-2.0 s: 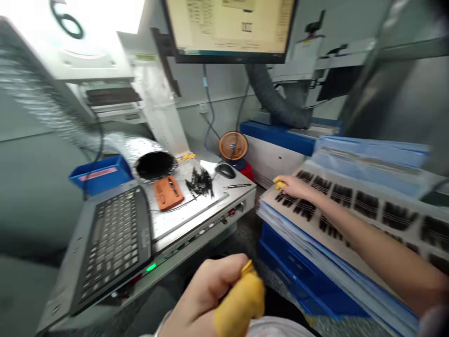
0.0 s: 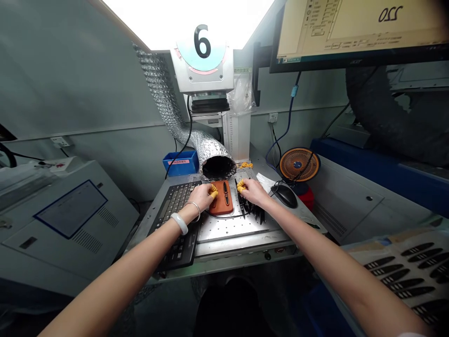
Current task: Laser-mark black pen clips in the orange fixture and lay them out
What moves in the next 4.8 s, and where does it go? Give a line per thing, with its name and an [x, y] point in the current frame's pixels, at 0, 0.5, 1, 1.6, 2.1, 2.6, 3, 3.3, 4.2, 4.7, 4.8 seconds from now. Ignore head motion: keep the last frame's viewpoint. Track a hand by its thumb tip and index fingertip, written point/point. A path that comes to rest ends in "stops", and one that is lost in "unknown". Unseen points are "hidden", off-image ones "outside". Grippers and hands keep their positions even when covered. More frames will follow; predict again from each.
black pen clip: [226, 194] [226, 194] [226, 194] [226, 195] [206, 198] [206, 206] [205, 213] [204, 220] outside hidden hidden
black pen clip: [240, 199] [240, 199] [239, 198] [235, 197] [227, 197] [227, 197] [228, 192] stops
left hand: [215, 194]/[216, 194] [219, 191]/[218, 192] [219, 191]/[217, 191] [224, 186]/[222, 188] [209, 189]/[206, 193] [184, 189]/[186, 190] [186, 193]/[190, 191] [211, 205]/[210, 209] outside outside unknown
right hand: [243, 190]/[240, 191] [244, 188]/[242, 189] [243, 189]/[241, 190] [238, 188]/[236, 189] [231, 191]/[229, 190] [228, 194]/[227, 193] [233, 194]/[231, 192] [240, 198]/[236, 198] outside unknown

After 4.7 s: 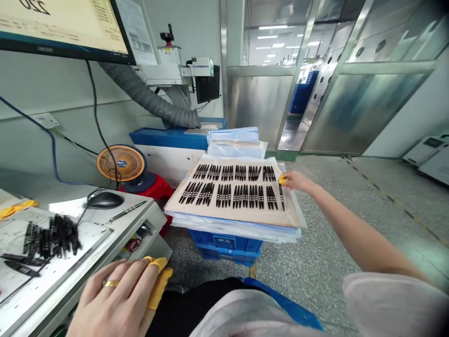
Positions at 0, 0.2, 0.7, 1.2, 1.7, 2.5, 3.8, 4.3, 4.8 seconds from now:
black pen clip: hidden hidden hidden hidden hidden [6, 286] outside [6, 305] outside
right hand: [285, 184]/[280, 183] [282, 186]/[277, 185] [270, 182]/[264, 184] [125, 230]/[123, 231] [25, 270]/[31, 269] outside outside outside [5, 272]/outside

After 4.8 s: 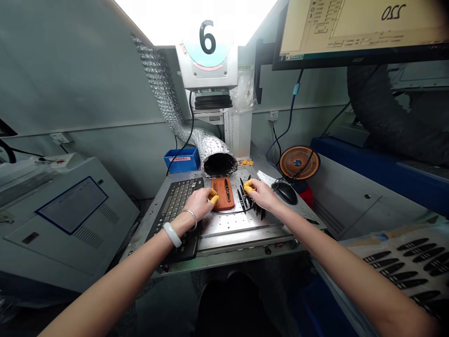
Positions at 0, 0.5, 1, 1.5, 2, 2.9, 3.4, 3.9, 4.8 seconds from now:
black pen clip: [227, 191] [227, 191] [227, 191] [227, 191] [227, 191] [210, 196] hidden hidden [267, 263]
black pen clip: [245, 194] [242, 192] [242, 192] [244, 192] [242, 191] [227, 192] [227, 193] [229, 187] [229, 187]
left hand: [217, 198]/[216, 200] [214, 193]/[213, 194] [216, 191]/[215, 192] [219, 189]/[218, 189] [224, 187]/[223, 187] [208, 188]/[206, 190] [183, 185]/[185, 184] [198, 190]/[199, 191] [247, 278]/[251, 276]
right hand: [249, 190]/[246, 191] [245, 186]/[243, 188] [245, 187]/[244, 189] [247, 187]/[245, 189] [245, 186]/[243, 188] [230, 186]/[229, 187] [229, 188]/[228, 186] [239, 190]/[234, 189] [273, 244]/[266, 233]

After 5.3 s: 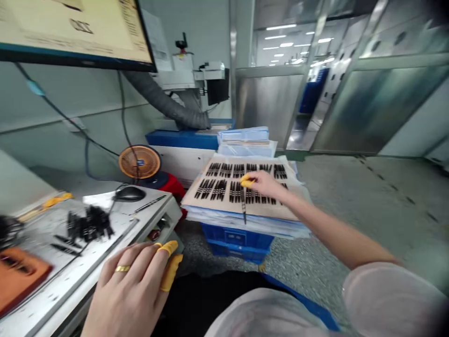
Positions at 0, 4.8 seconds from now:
left hand: [168, 272]/[169, 258] [176, 322]/[180, 317]

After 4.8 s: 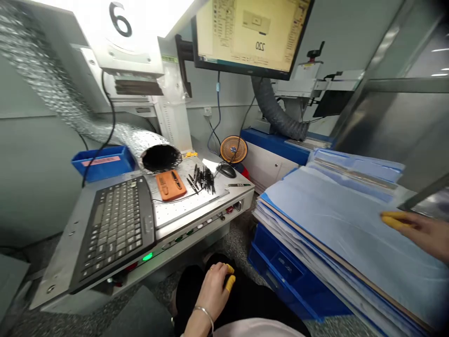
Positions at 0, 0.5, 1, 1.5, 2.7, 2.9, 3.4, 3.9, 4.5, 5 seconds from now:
black pen clip: [176, 180] [176, 180] [176, 180] [176, 180] [176, 180] [176, 180] [176, 180] [174, 183] [149, 190] hidden
black pen clip: hidden hidden hidden hidden hidden hidden [194, 173] [184, 180] [175, 187] [176, 187]
left hand: [230, 277]/[233, 277] [208, 260]/[212, 258] [193, 231]/[195, 231] [176, 217]/[175, 220] [165, 185]/[163, 187] [166, 183]/[164, 185] [166, 180]/[165, 183] [171, 177]/[169, 180] [149, 185]/[146, 189] [134, 192]/[132, 196]

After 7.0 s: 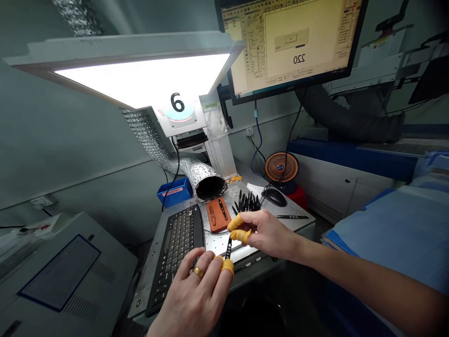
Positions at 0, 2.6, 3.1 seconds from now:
black pen clip: [229, 248] [389, 191] [387, 194]
right hand: [233, 239]/[228, 234] [415, 185]/[407, 185] [407, 189]/[402, 186]

